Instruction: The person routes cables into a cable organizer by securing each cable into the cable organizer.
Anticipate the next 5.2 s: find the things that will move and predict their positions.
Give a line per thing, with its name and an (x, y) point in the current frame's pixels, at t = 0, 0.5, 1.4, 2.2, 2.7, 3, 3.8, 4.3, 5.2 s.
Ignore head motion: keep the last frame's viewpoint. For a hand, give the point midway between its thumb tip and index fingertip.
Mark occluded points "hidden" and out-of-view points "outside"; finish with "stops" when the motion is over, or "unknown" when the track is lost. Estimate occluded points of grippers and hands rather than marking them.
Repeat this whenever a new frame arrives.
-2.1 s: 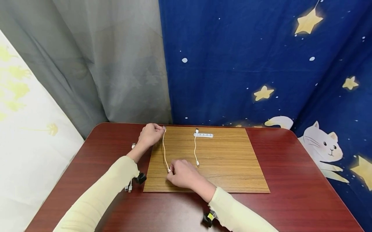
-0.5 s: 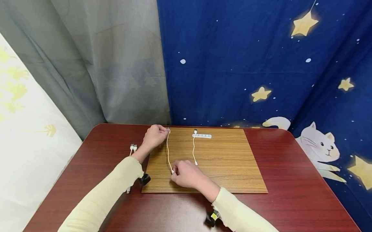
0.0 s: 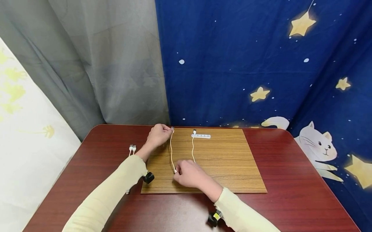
white USB cable: (171, 151) (174, 150) (178, 150) (180, 150) (184, 148) (186, 147) (188, 146) (190, 145) (191, 145)
left hand: (169, 132) (172, 132) (174, 131) (176, 131) (179, 129) (181, 128) (183, 127) (186, 127) (189, 127)
right hand: (175, 176) (177, 175) (182, 174) (184, 174) (186, 173) (188, 170) (189, 169) stops

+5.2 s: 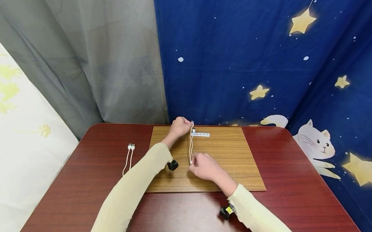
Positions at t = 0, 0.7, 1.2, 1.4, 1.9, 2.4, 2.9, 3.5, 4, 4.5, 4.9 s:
white USB cable: (191, 144) (192, 144) (193, 144) (193, 144) (194, 144) (194, 144) (195, 144) (197, 144) stops
left hand: (188, 125) (191, 127) (191, 127) (191, 127) (191, 127) (191, 127) (193, 128) stops
right hand: (189, 167) (190, 167) (191, 167) (192, 167) (194, 166) (194, 166) (195, 165) (197, 164) (199, 164) stops

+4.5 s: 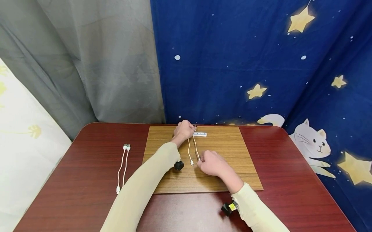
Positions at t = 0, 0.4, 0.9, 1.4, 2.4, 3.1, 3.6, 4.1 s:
left hand: (191, 129) (191, 130) (191, 130) (188, 126) (178, 129) (167, 130) (154, 133) (139, 136)
right hand: (198, 164) (198, 164) (197, 166) (197, 164) (190, 158) (181, 161) (171, 167) (162, 172)

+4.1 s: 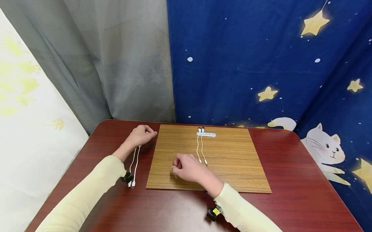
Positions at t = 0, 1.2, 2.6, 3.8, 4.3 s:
white USB cable: (137, 164) (137, 164) (137, 157) (134, 158) (132, 157)
left hand: (151, 134) (136, 143) stops
right hand: (171, 168) (142, 183) (131, 186) (132, 186) (134, 184)

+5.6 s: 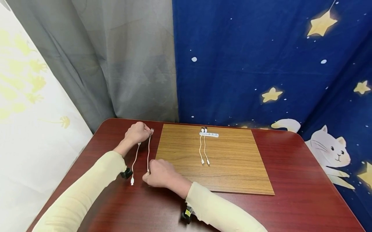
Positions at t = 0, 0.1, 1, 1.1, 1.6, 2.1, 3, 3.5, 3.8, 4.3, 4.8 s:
white USB cable: (149, 151) (149, 151) (153, 150) (154, 150) (157, 150) (160, 148) (167, 147) (170, 146) (174, 145) (178, 145) (182, 144)
left hand: (146, 134) (146, 133) (152, 133) (152, 132) (155, 131) (158, 130) (165, 129) (168, 127) (171, 126) (174, 126) (179, 125)
right hand: (148, 178) (148, 177) (154, 176) (155, 175) (157, 176) (159, 175) (165, 173) (169, 171) (173, 171) (177, 170) (180, 169)

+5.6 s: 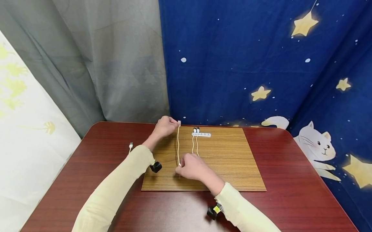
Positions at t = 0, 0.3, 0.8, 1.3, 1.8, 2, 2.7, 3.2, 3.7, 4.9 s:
white USB cable: (178, 144) (180, 144) (181, 145) (184, 145) (186, 145) (187, 145) (193, 145) (194, 144) (196, 144) (198, 144)
left hand: (175, 125) (177, 126) (178, 126) (181, 127) (183, 126) (185, 126) (190, 127) (192, 127) (193, 127) (195, 127)
right hand: (177, 170) (179, 170) (180, 170) (183, 170) (185, 170) (185, 170) (191, 170) (192, 168) (196, 167) (197, 165)

